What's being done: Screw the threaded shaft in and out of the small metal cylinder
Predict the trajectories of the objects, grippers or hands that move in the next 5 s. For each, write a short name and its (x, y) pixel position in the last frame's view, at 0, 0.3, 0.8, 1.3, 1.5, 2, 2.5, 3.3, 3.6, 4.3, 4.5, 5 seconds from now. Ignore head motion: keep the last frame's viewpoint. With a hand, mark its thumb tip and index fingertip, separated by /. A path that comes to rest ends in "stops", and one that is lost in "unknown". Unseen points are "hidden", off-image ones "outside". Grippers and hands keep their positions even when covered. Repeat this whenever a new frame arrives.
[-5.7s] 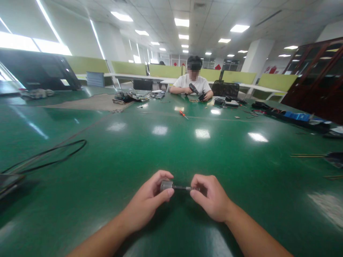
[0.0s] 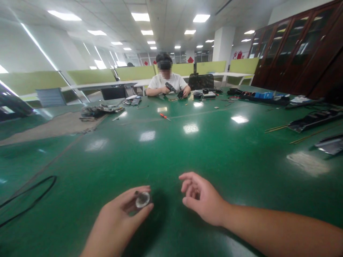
small metal cylinder with threaded shaft: (142, 199) (166, 194) (168, 194) (172, 197) stops
left hand: (154, 205)/(149, 196) (173, 199)/(175, 187) (172, 200)/(169, 196) (175, 203)/(174, 199) (175, 202)/(174, 197) stops
right hand: (185, 203)/(179, 182) (187, 203)/(183, 175) (186, 206)/(178, 185) (182, 206)/(177, 196) (181, 204)/(178, 197) (182, 202)/(179, 198) (182, 202)/(180, 197) (183, 202)/(181, 197) stops

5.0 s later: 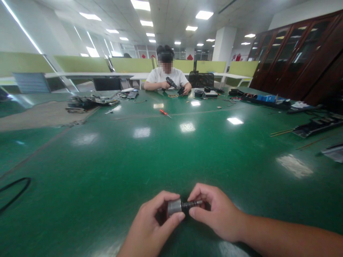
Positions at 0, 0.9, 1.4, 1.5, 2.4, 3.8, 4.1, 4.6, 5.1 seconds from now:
small metal cylinder with threaded shaft: (179, 206) (177, 206) (177, 206) (177, 206) (176, 206) (173, 203) stops
small metal coil spring: (191, 204) (191, 202) (192, 202) (192, 202) (193, 201) (196, 196) (196, 196) (198, 195) (198, 194)
left hand: (182, 213)/(182, 207) (180, 212)/(179, 204) (179, 212)/(177, 203) (179, 212)/(177, 202) (179, 212)/(177, 202) (177, 209)/(175, 201) stops
right hand: (192, 213)/(191, 209) (191, 211)/(193, 207) (191, 210)/(194, 206) (191, 209)/(194, 205) (191, 209)/(194, 205) (191, 204)/(196, 200) (192, 203)/(196, 200) (192, 204)/(197, 199) (193, 201)/(198, 197)

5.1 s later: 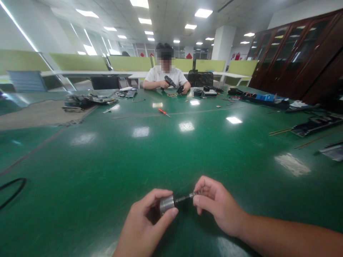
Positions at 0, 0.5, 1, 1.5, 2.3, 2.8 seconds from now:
small metal cylinder with threaded shaft: (171, 203) (171, 203) (171, 202) (171, 202) (170, 201) (164, 195)
small metal coil spring: (197, 193) (198, 193) (198, 192) (198, 192) (199, 191) (201, 184)
left hand: (175, 208)/(172, 199) (175, 207)/(172, 199) (174, 207)/(172, 199) (175, 207)/(172, 199) (175, 206)/(171, 198) (167, 199)/(162, 193)
right hand: (192, 200)/(196, 197) (193, 200)/(197, 197) (192, 199)/(197, 197) (193, 198)/(197, 196) (193, 197)/(197, 195) (201, 179)/(200, 194)

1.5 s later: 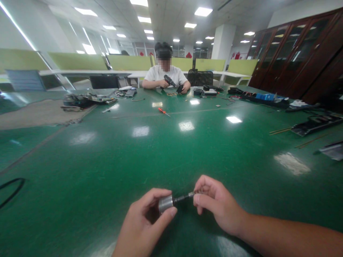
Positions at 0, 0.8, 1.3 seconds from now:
small metal cylinder with threaded shaft: (170, 202) (170, 201) (163, 195)
small metal coil spring: (198, 192) (199, 191) (200, 184)
left hand: (175, 207)/(171, 199) (174, 206)/(171, 198) (167, 198)/(161, 193)
right hand: (192, 198)/(197, 196) (192, 196)/(197, 195) (201, 178)/(200, 193)

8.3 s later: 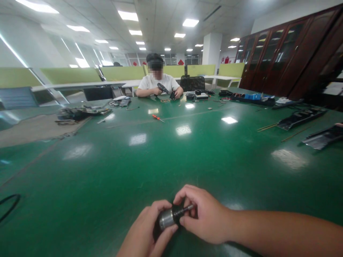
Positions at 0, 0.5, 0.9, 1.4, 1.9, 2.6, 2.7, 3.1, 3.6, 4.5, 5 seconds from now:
right hand: (185, 223)/(176, 209) (180, 225)/(177, 217) (180, 225)/(178, 218) (179, 225)/(179, 219) unknown

